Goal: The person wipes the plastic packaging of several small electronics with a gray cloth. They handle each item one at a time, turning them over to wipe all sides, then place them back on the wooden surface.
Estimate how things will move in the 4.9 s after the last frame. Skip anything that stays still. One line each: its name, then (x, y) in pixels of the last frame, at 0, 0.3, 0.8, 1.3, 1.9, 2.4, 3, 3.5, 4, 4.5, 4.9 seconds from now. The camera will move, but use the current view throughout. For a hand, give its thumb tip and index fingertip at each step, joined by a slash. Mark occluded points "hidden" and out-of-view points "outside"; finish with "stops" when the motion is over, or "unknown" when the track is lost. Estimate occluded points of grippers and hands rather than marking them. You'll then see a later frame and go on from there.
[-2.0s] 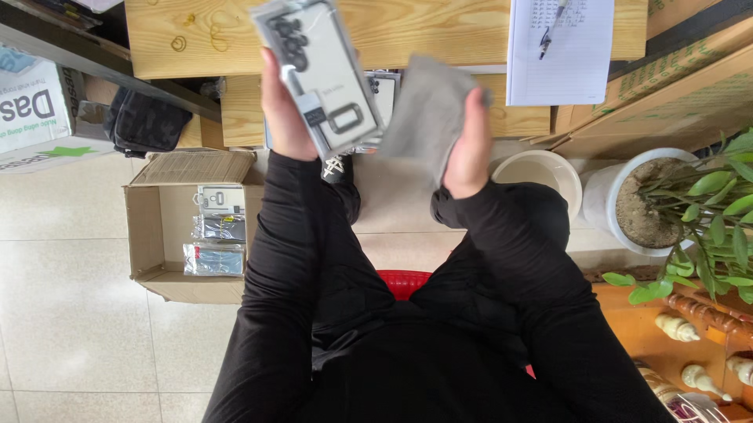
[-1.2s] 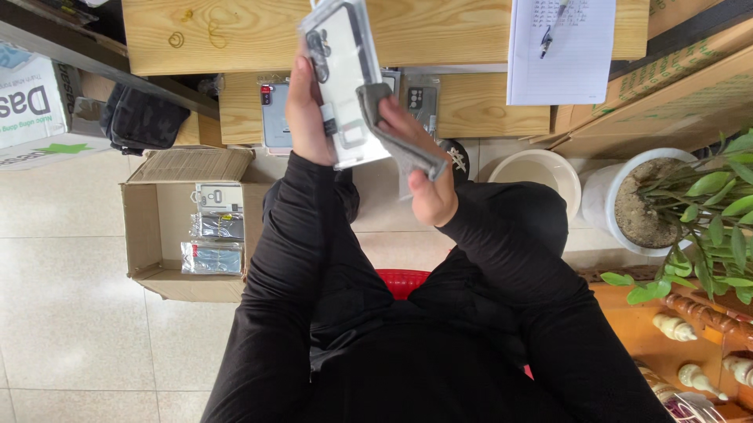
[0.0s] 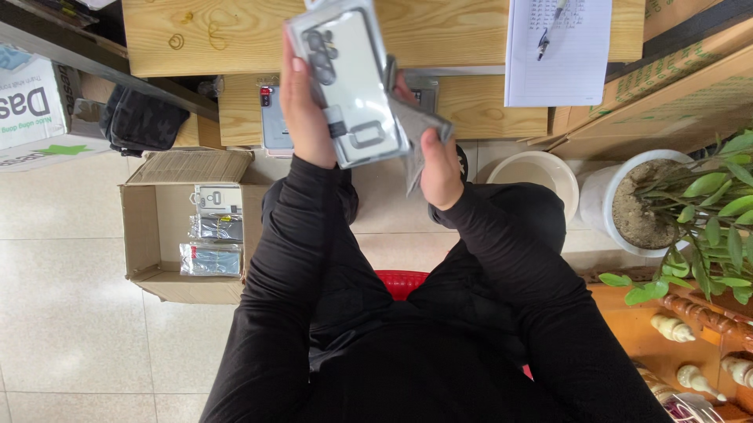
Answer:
boxed phone case: (348, 82) (299, 67) (419, 113) (312, 67) (418, 112) (301, 61) (417, 125) (342, 90) (355, 96) (401, 122) (318, 82)
gray cloth: (414, 127) (402, 143) (475, 78) (393, 135) (472, 55) (395, 125) (426, 71) (360, 139) (437, 93) (405, 97) (355, 157)
left hand: (300, 65)/(287, 35) (244, 67)/(226, 44) (388, 101)/(376, 57) (265, 63)/(240, 35) (379, 85)/(415, 85) (245, 62)/(279, 31) (388, 97)/(415, 81) (295, 72)/(350, 46) (320, 71)/(366, 53) (372, 95)/(420, 79) (264, 65)/(331, 28)
right hand: (430, 135)/(403, 103) (422, 138)/(386, 107) (511, 82)/(478, 47) (405, 127)/(406, 123) (487, 75)/(486, 52) (398, 125)/(417, 155) (411, 120)/(417, 58) (356, 197)/(328, 164) (462, 117)/(447, 93) (393, 160)/(385, 102) (359, 219)/(328, 181)

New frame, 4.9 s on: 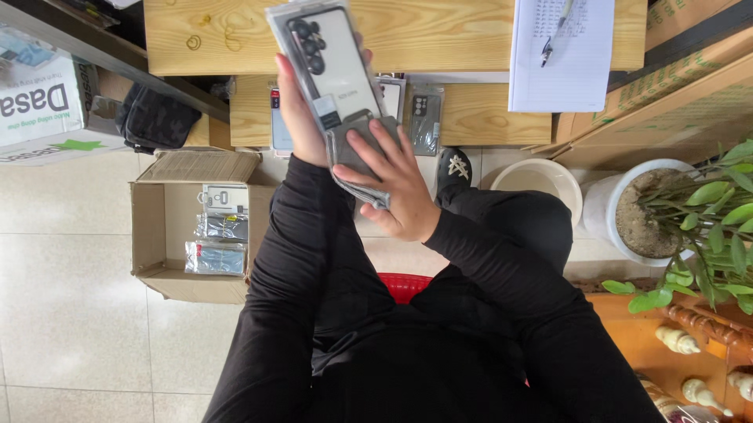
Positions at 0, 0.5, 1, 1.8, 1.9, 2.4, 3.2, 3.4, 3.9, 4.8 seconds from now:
boxed phone case: (329, 80) (419, 111) (377, 105) (395, 115) (414, 121) (365, 94) (323, 80) (338, 84) (420, 141) (325, 90)
gray cloth: (362, 153) (457, 101) (383, 120) (447, 97) (436, 84) (379, 116) (369, 147) (433, 128) (427, 80) (370, 166)
left hand: (280, 62)/(344, 30) (424, 101)/(415, 72) (364, 66)/(373, 54) (409, 91)/(384, 70) (429, 109)/(400, 76) (362, 71)/(350, 53) (272, 51)/(303, 48) (294, 55)/(333, 47) (400, 103)/(429, 91) (267, 64)/(321, 36)
right hand: (365, 212)/(335, 176) (481, 131)/(453, 72) (388, 162)/(368, 126) (483, 107)/(437, 69) (448, 114)/(426, 70) (380, 157)/(364, 123) (388, 174)/(363, 163) (488, 102)/(452, 92) (411, 137)/(413, 75) (376, 203)/(350, 185)

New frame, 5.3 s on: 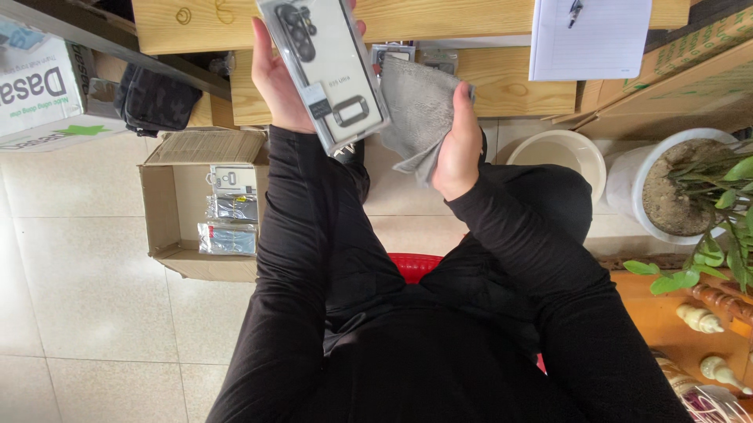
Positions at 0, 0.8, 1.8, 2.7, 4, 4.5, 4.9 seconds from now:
boxed phone case: (324, 68) (362, 71) (359, 71) (345, 73) (309, 60) (353, 77) (349, 68)
gray cloth: (418, 114) (443, 112) (432, 89) (427, 79) (406, 129) (430, 118) (446, 82)
left hand: (257, 25)/(330, 1) (327, 101)/(298, 24) (300, 75)/(338, 42) (278, 79)/(325, 49) (317, 106)/(255, 39) (342, 118)/(332, 42) (283, 78)/(317, 53)
right hand: (468, 94)/(447, 80) (471, 92)/(449, 73) (424, 165)/(406, 92) (435, 105)/(423, 62) (447, 110)/(414, 98) (463, 94)/(444, 79) (488, 74)/(461, 57)

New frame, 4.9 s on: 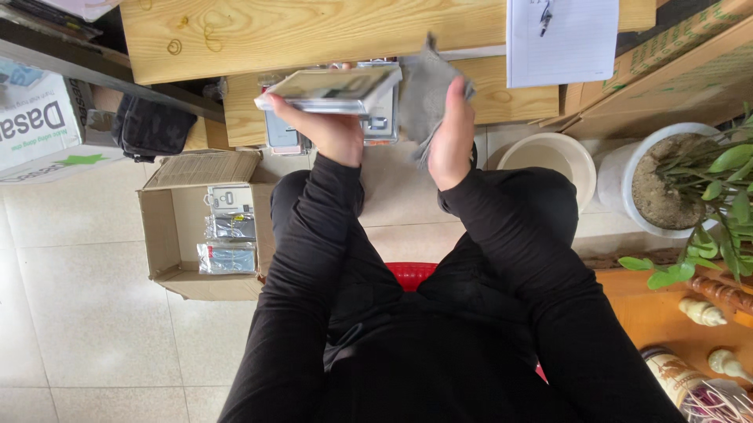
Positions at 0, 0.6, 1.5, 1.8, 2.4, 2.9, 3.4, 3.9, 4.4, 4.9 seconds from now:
boxed phone case: (333, 89) (330, 95) (399, 111) (414, 139) (372, 103) (399, 95) (405, 125) (367, 110) (302, 85) (407, 142)
gray cloth: (426, 98) (394, 90) (388, 110) (416, 65) (428, 92) (446, 89) (413, 66) (377, 112) (356, 150) (404, 82)
left hand: (270, 102)/(302, 77) (269, 105)/(325, 72) (352, 104)/(392, 66) (399, 110)/(429, 90) (342, 71)/(363, 53) (377, 85)/(384, 73) (379, 87)/(422, 81) (315, 78)/(369, 57) (237, 63)/(315, 38) (387, 101)/(416, 95)
right hand: (463, 88)/(439, 74) (398, 124)/(390, 86) (365, 174)/(351, 127) (413, 120)/(417, 62) (465, 77)/(440, 50) (467, 72)/(439, 45) (395, 126)/(402, 55) (360, 170)/(348, 118) (361, 194)/(334, 165) (408, 140)/(386, 79)

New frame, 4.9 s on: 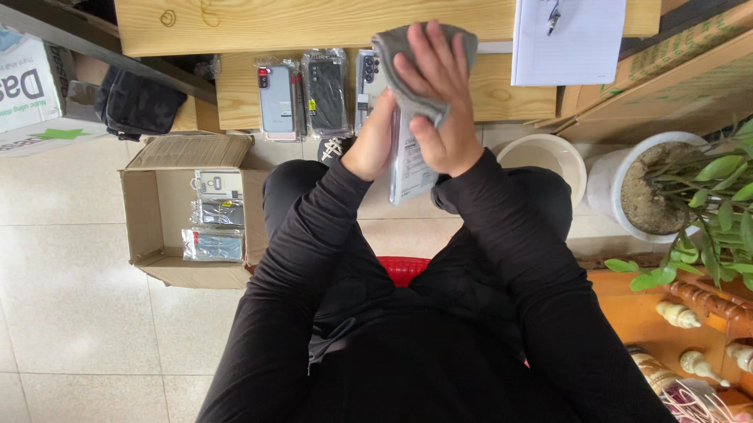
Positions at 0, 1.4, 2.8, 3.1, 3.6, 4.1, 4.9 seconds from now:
boxed phone case: (414, 132) (380, 68) (405, 91) (375, 79) (397, 96) (311, 80) (400, 112)
gray cloth: (420, 67) (435, 90) (441, 75) (434, 88) (438, 53) (380, 118) (415, 113)
left hand: (397, 88)/(426, 83) (373, 74)/(350, 0) (395, 133)/(393, 33) (330, 95)/(343, 34) (344, 60)/(390, 42) (265, 77)/(325, 13) (389, 62)/(389, 69)
right hand: (420, 129)/(400, 63) (453, 112)/(472, 85) (440, 75)/(415, 75) (446, 68)/(453, 103) (432, 86)/(428, 36) (383, 136)/(360, 113) (410, 94)/(390, 100)

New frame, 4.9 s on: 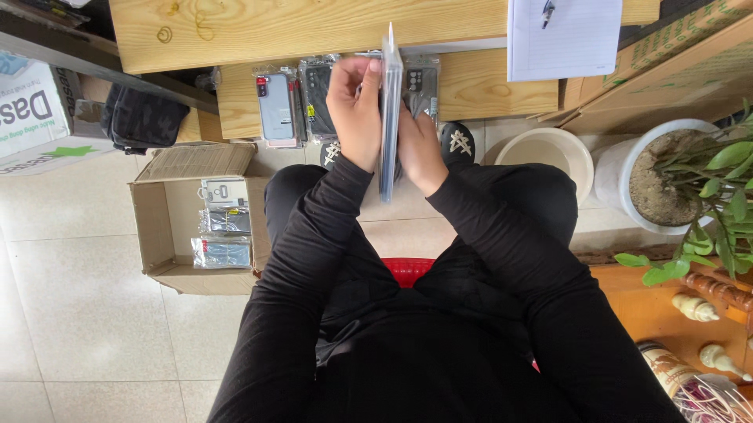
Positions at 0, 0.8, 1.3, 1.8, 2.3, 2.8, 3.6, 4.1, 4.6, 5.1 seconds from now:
boxed phone case: (389, 118) (366, 77) (343, 72) (294, 56) (412, 116) (375, 80) (387, 90) (373, 80) (304, 64) (335, 85)
gray cloth: (406, 118) (464, 61) (396, 77) (401, 117) (422, 51) (373, 109) (439, 77) (393, 100) (355, 140) (369, 125)
left hand: (375, 69)/(376, 76) (332, 62)/(376, 52) (294, 58)/(343, 39) (239, 53)/(292, 11) (383, 84)/(422, 71) (321, 59)/(381, 66) (394, 79)/(381, 24) (371, 64)/(352, 22) (258, 32)/(299, 20) (275, 55)/(338, 49)
right hand: (399, 99)/(380, 106) (502, 41)/(470, 31) (402, 110)/(385, 76) (434, 87)/(434, 121) (402, 114)/(401, 42) (362, 167)/(340, 118) (468, 89)/(484, 62) (401, 117)/(383, 83) (371, 161)/(344, 149) (362, 176)/(344, 131)

